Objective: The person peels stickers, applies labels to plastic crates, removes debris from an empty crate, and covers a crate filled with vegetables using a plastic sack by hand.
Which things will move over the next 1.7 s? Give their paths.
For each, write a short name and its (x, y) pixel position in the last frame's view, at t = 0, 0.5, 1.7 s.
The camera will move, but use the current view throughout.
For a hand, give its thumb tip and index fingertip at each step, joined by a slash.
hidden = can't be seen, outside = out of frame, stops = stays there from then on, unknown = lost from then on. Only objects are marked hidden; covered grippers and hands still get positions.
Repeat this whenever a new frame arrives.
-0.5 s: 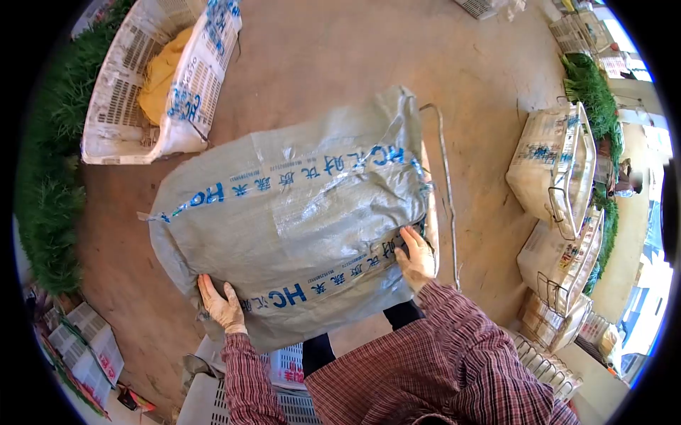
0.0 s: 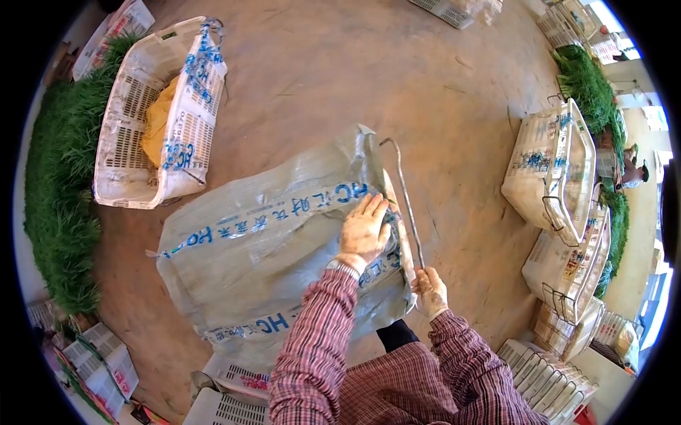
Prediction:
metal crate handle: (408, 202) (367, 219) (185, 306)
left hand: (388, 226)/(386, 203) (270, 284)/(270, 273) (203, 361)/(209, 364)
right hand: (420, 271)/(415, 271) (379, 276)/(386, 280) (191, 331)/(183, 323)

